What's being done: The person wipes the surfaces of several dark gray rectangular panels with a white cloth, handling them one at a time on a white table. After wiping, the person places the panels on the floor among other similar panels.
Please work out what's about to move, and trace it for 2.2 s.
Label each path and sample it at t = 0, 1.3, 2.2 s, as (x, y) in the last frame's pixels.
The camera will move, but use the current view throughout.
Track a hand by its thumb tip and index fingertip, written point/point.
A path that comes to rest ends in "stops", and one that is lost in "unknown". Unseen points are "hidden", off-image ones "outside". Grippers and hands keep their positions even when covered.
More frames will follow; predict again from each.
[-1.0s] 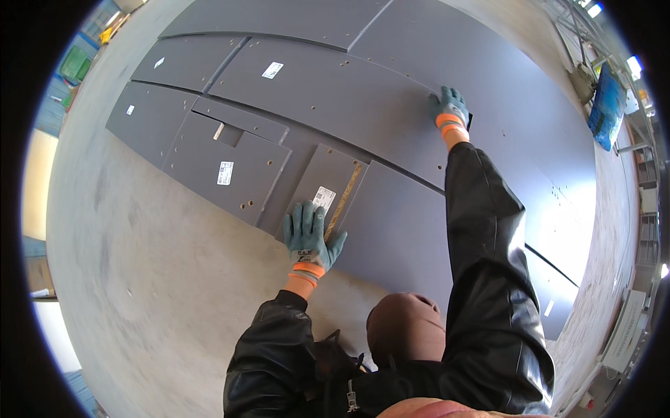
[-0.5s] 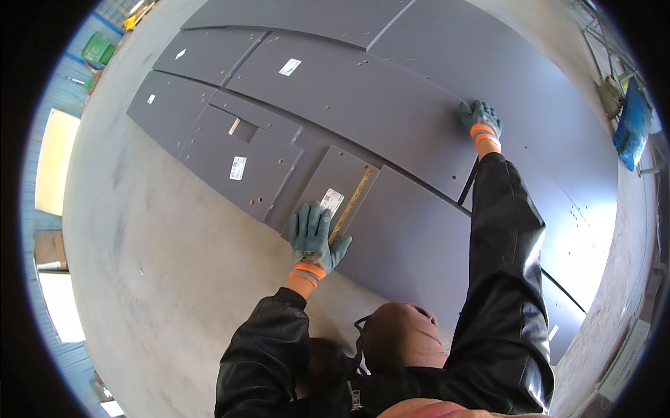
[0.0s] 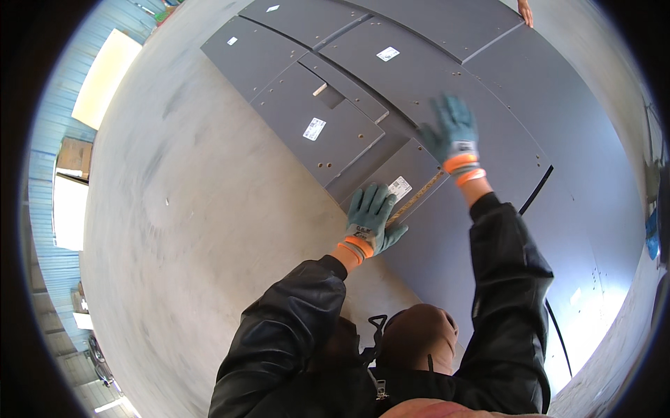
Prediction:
left hand: (403, 226)/(395, 196) (389, 215)/(371, 192) (376, 218)/(370, 235)
right hand: (428, 125)/(437, 98) (408, 196)/(413, 174) (407, 196)/(414, 174)

